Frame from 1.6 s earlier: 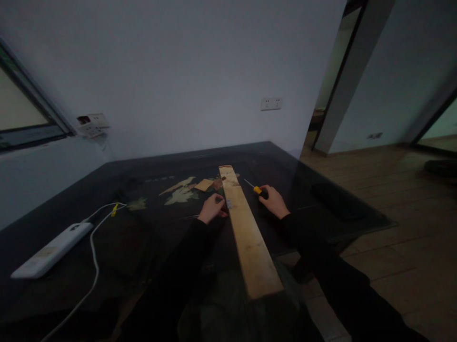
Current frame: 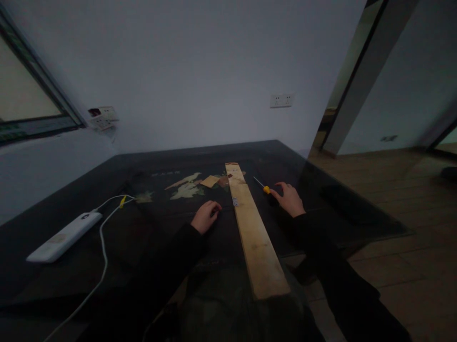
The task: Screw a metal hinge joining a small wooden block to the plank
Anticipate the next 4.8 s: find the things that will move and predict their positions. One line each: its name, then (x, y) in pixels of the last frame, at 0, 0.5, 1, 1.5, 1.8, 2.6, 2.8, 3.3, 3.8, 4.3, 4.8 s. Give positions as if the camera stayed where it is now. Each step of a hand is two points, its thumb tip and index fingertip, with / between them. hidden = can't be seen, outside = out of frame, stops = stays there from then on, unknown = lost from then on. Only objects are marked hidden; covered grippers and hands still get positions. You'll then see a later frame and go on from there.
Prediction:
left hand: (217, 212)/(222, 211) (223, 214)/(228, 212) (214, 203)/(217, 201) (229, 198)/(232, 199) (228, 200)/(232, 200) (231, 199)/(233, 199) (231, 199)/(233, 199) (229, 196)/(231, 196) (230, 192)/(232, 191) (225, 190)/(226, 189) (217, 181)/(211, 181)
right hand: (272, 189)/(276, 186) (259, 188)/(258, 186) (238, 190)/(236, 190) (235, 194)/(234, 195) (235, 194)/(234, 195) (236, 195)/(235, 195) (236, 195)/(235, 196) (236, 195)/(235, 196) (235, 208)/(233, 197) stops

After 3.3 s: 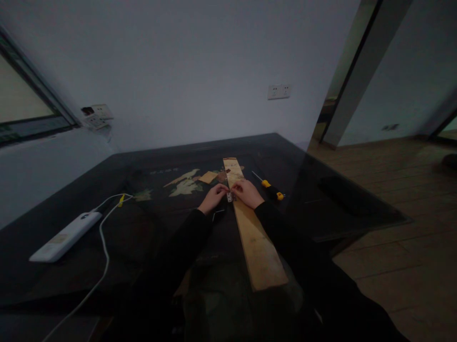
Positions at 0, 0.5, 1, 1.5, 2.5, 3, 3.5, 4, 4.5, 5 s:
small wooden block: (208, 177) (208, 177) (208, 177) (211, 176) (218, 195) (219, 198) (220, 198) (222, 201) stops
left hand: (226, 191)/(228, 191) (227, 187)/(228, 186) (221, 185)/(223, 184) (214, 177)/(208, 177) (221, 206)/(219, 188) (223, 207)/(222, 191) (223, 206)/(224, 190) (224, 208)/(224, 192) (225, 208)/(227, 194) (223, 208)/(227, 196)
right hand: (232, 190)/(232, 191) (232, 203)/(230, 192) (233, 202)/(231, 191) (233, 202)/(232, 191) (232, 202)/(230, 191) (230, 202)/(228, 191) (229, 203)/(227, 191) (229, 203)/(227, 193) (230, 202)/(228, 193) (224, 205)/(222, 205)

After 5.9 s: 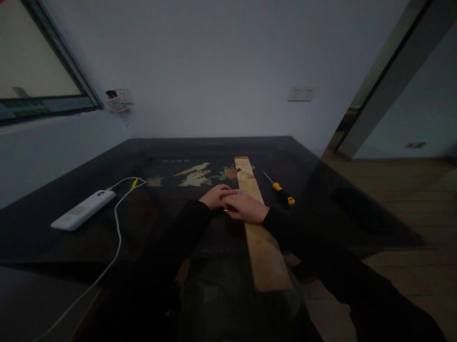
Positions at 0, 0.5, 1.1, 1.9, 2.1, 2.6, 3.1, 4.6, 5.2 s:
small metal screw: (226, 210) (242, 187) (241, 187) (237, 190) hidden hidden hidden hidden hidden
right hand: (229, 210)/(226, 209) (244, 185)/(243, 184) (241, 183)/(240, 182) (238, 188)/(235, 187) (237, 189)/(235, 188) (237, 190)/(236, 189) (238, 189)/(234, 189) (236, 189)/(240, 189) (236, 188)/(240, 190)

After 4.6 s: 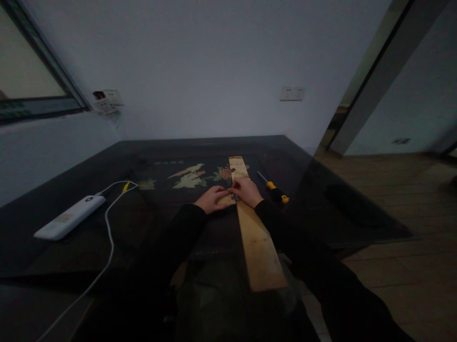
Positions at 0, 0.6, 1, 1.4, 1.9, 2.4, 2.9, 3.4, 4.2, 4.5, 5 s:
right hand: (229, 189)/(234, 190) (230, 189)/(233, 190) (233, 198)/(233, 188) (236, 202)/(232, 190) (237, 201)/(232, 191) (238, 200)/(232, 191) (240, 202)/(229, 191) (240, 203)/(228, 191) (266, 188)/(263, 179) (277, 197)/(279, 186) (276, 193)/(275, 184)

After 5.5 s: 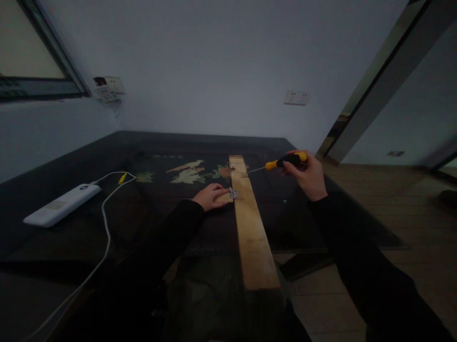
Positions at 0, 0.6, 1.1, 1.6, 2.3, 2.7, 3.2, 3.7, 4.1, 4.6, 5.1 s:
yellow and black screwdriver: (271, 165) (244, 168) (243, 169) (227, 166) (224, 167) (223, 166) (227, 166) stops
right hand: (283, 164)/(287, 156) (251, 156)/(255, 153) (249, 156)/(252, 151) (229, 154)/(225, 144) (218, 156)/(220, 146) (219, 154)/(217, 147) (219, 155)/(222, 148) (226, 158)/(217, 153) (222, 154)/(225, 151) (220, 151)/(222, 150) (215, 153)/(220, 149)

